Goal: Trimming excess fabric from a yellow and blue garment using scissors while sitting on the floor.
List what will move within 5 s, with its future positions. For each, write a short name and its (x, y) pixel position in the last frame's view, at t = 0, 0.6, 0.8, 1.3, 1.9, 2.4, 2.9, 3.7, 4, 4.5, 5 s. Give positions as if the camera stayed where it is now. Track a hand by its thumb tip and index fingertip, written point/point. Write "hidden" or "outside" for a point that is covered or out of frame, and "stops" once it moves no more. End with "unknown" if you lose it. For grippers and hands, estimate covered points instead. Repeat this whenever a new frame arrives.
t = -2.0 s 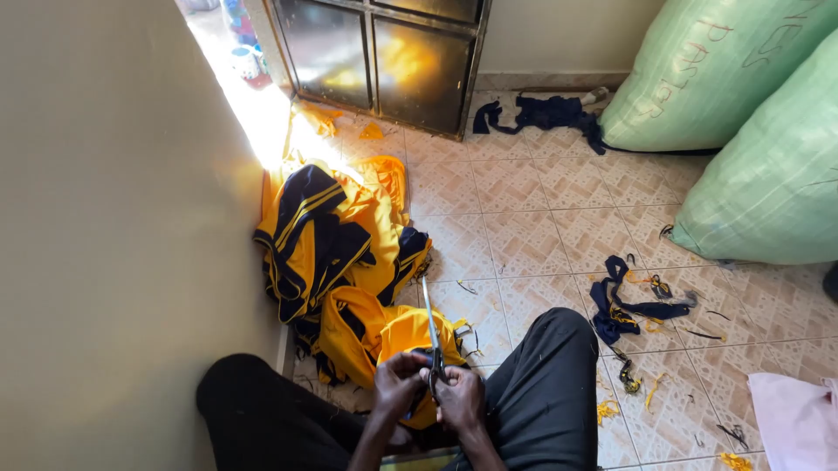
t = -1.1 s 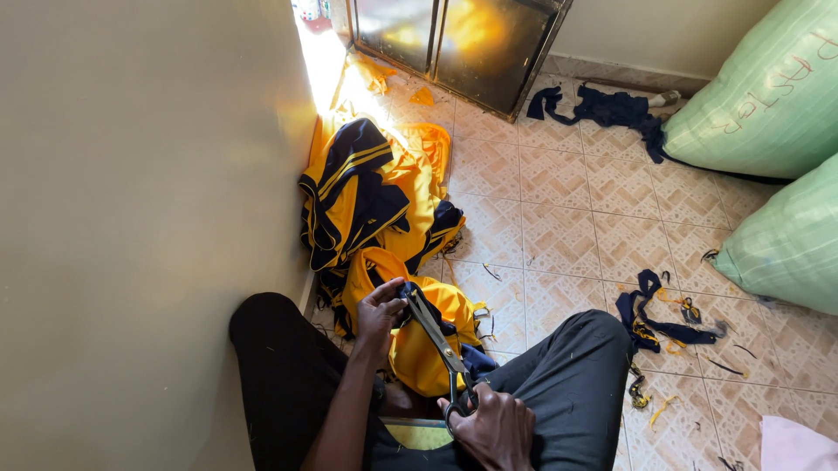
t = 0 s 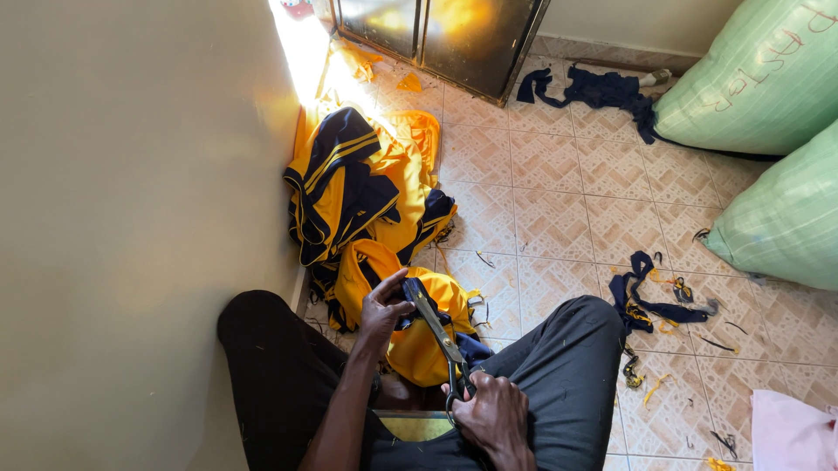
large black-handled scissors: (448, 347) (429, 322) (420, 322) (425, 328) stops
left hand: (415, 306)/(408, 270) (406, 285)/(394, 247) (393, 283)/(380, 244) (397, 288)/(385, 250) (401, 289)/(394, 255) (402, 288)/(389, 255) (403, 306)/(392, 256) (398, 287)/(384, 258) (395, 289)/(384, 258) (397, 288)/(381, 256) (399, 296)/(383, 253)
right hand: (446, 389)/(470, 403) (404, 359)/(453, 373) (397, 359)/(444, 371) (408, 362)/(447, 377) (413, 363)/(452, 380) (409, 367)/(453, 383) stops

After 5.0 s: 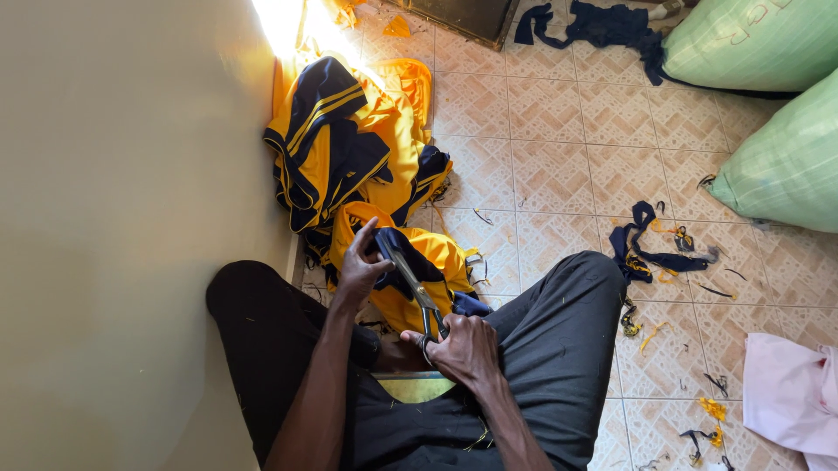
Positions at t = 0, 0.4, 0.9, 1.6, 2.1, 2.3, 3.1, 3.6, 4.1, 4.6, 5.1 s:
left hand: (395, 262)/(376, 217) (383, 246)/(374, 220) (388, 260)/(372, 220) (403, 268)/(382, 220) (385, 246)/(375, 226) (397, 255)/(384, 224) (403, 265)/(385, 219) (392, 259)/(377, 222) (401, 269)/(380, 221) (387, 249)/(379, 224) (391, 261)/(377, 223)

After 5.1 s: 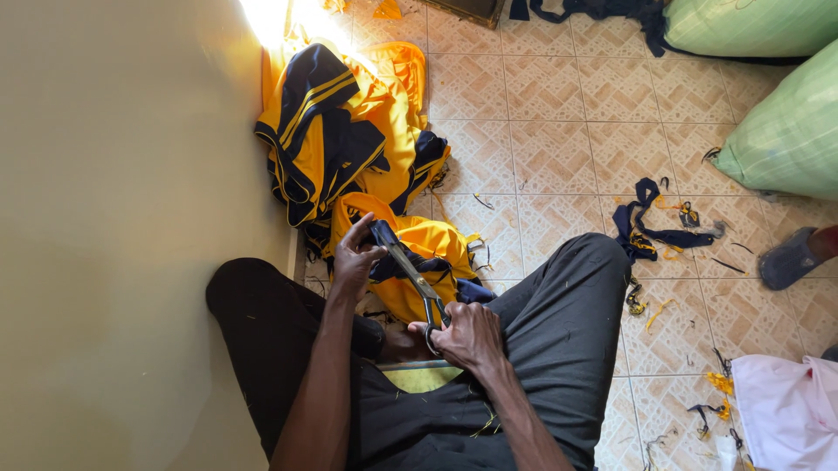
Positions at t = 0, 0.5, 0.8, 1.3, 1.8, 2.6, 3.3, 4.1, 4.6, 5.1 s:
large black-handled scissors: (424, 287) (428, 285) (428, 285) (424, 288) (427, 307) (444, 288) (435, 292) (443, 282) (449, 287) (448, 287)
left hand: (389, 250)/(372, 213) (400, 259)/(376, 215) (392, 237)/(376, 216) (379, 239)/(370, 219) (366, 236)/(365, 229) (373, 239)/(371, 235) (372, 233)/(371, 232) (380, 233)/(386, 231) (384, 239)/(369, 212) (386, 240)/(371, 213)
right hand: (415, 323)/(450, 334) (415, 321)/(454, 334) (429, 323)/(452, 329) (433, 329)/(448, 327) (451, 351)/(463, 347) (461, 333)/(469, 335) (460, 333)/(466, 331) (464, 317)/(471, 319) (475, 339)/(482, 330) (470, 321)/(476, 321)

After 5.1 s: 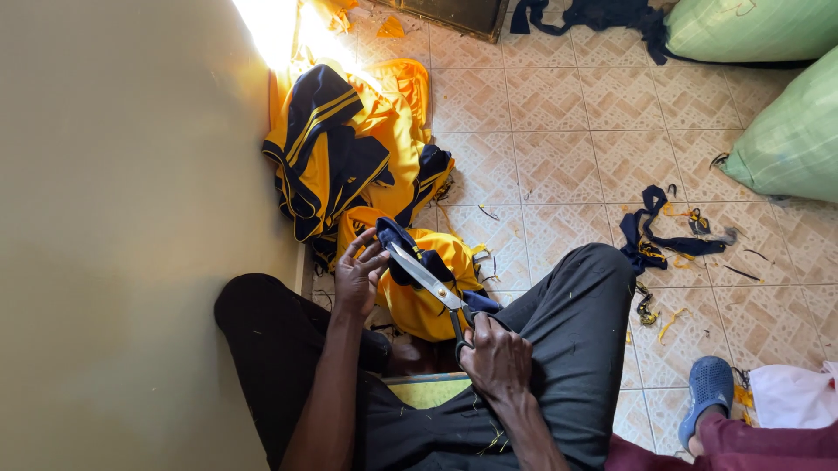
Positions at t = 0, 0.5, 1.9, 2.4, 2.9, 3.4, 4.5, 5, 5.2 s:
large black-handled scissors: (450, 301) (450, 302) (463, 283) (472, 256) (476, 254) (481, 254) (483, 252) (503, 245) (491, 252)
yellow and navy garment: (418, 275) (417, 277) (420, 279) (426, 276) (425, 275) (425, 275) (424, 276) (437, 285) (429, 288)
left hand: (389, 256)/(374, 229) (383, 252)/(372, 233) (412, 259)/(409, 250) (416, 259)/(417, 256) (440, 311)/(424, 281) (405, 277)/(404, 252) (442, 307)/(445, 306) (401, 270)/(423, 248) (402, 242)/(423, 247)
right hand: (474, 335)/(479, 335) (476, 349)/(481, 342) (459, 317)/(479, 325) (467, 305)/(474, 304) (472, 303)/(477, 302) (474, 303)/(480, 303) (473, 296)/(478, 298) (494, 295)/(498, 292) (486, 297)/(491, 293)

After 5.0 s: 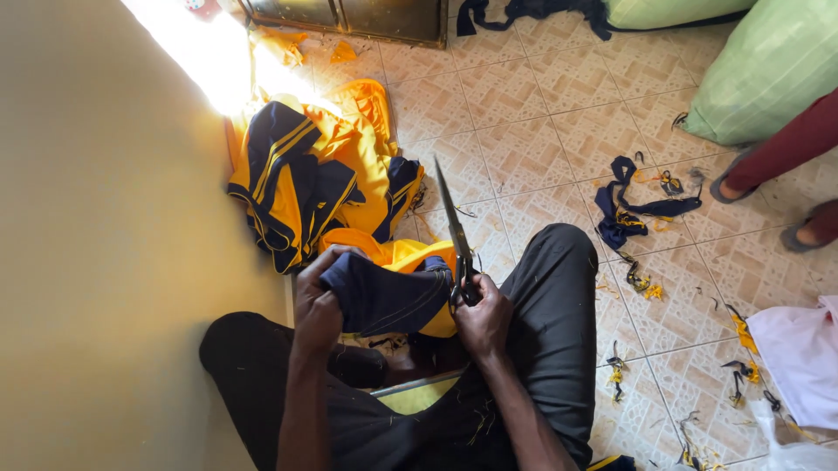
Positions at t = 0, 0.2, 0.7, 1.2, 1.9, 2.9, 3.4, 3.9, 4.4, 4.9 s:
large black-handled scissors: (460, 241) (450, 249) (422, 272) (444, 250) (434, 248) (447, 244) (446, 252) (457, 252) (452, 251) (456, 256)
yellow and navy garment: (397, 290) (385, 295) (369, 307) (367, 312) (394, 285) (390, 290) (392, 294) (392, 296) (395, 291) (399, 301)
left hand: (353, 283)/(368, 258) (331, 257)/(352, 257) (258, 277)/(282, 266) (261, 327)/(298, 311) (334, 281)/(332, 267) (356, 294)/(370, 275) (389, 299)/(389, 295) (374, 292)/(360, 291) (416, 306)/(412, 281) (378, 293)/(383, 275)
right hand: (459, 290)/(463, 287) (453, 293)/(458, 289) (422, 319)/(420, 300) (455, 307)/(453, 288) (415, 307)/(442, 296) (432, 287)/(456, 301) (445, 306)/(452, 303) (454, 295)/(452, 295) stops

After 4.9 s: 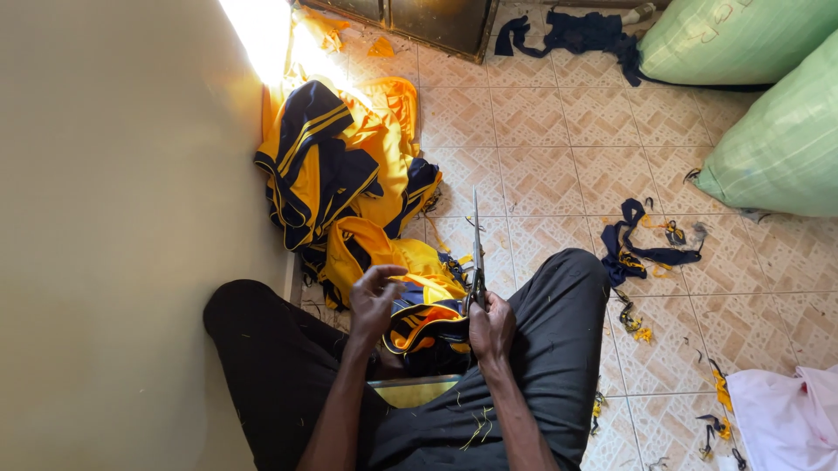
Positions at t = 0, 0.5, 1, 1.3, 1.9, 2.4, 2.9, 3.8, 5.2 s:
large black-handled scissors: (478, 262) (451, 259) (422, 303) (429, 297) (432, 295) (422, 303) (419, 316) (418, 311) (421, 302)
yellow and navy garment: (414, 296) (406, 289) (389, 284) (393, 283) (390, 280) (386, 282) (389, 279) (391, 278) (398, 279)
left hand: (396, 284)/(405, 267) (409, 271)/(410, 277) (374, 269)/(357, 248) (387, 273)/(375, 248) (366, 264)/(343, 252) (347, 262)/(340, 254) (338, 265)/(340, 266) (341, 266)/(342, 256) (359, 269)/(351, 259)
right hand: (467, 300)/(466, 305) (438, 306)/(446, 311) (428, 345)/(451, 346) (427, 335)/(453, 343) (429, 336)/(457, 339) (425, 342)/(450, 343) (422, 353)/(448, 352) (420, 349)/(446, 343) (420, 344)/(449, 345)

